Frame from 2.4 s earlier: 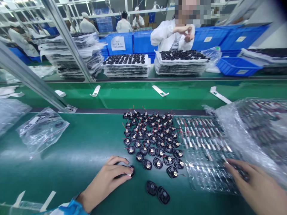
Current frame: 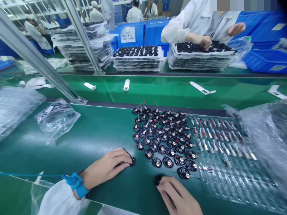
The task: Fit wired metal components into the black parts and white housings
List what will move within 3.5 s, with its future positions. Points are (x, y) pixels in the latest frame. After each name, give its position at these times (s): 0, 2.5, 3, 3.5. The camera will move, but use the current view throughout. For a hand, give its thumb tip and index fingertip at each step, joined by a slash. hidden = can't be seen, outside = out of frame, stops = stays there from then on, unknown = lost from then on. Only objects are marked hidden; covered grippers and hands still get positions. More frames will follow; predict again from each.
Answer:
black plastic part: (131, 161) (133, 150) stops
black plastic part: (159, 180) (143, 161) stops
left hand: (129, 164)/(134, 166) (137, 173)/(146, 169) (168, 197)/(171, 200) (151, 186)/(155, 185)

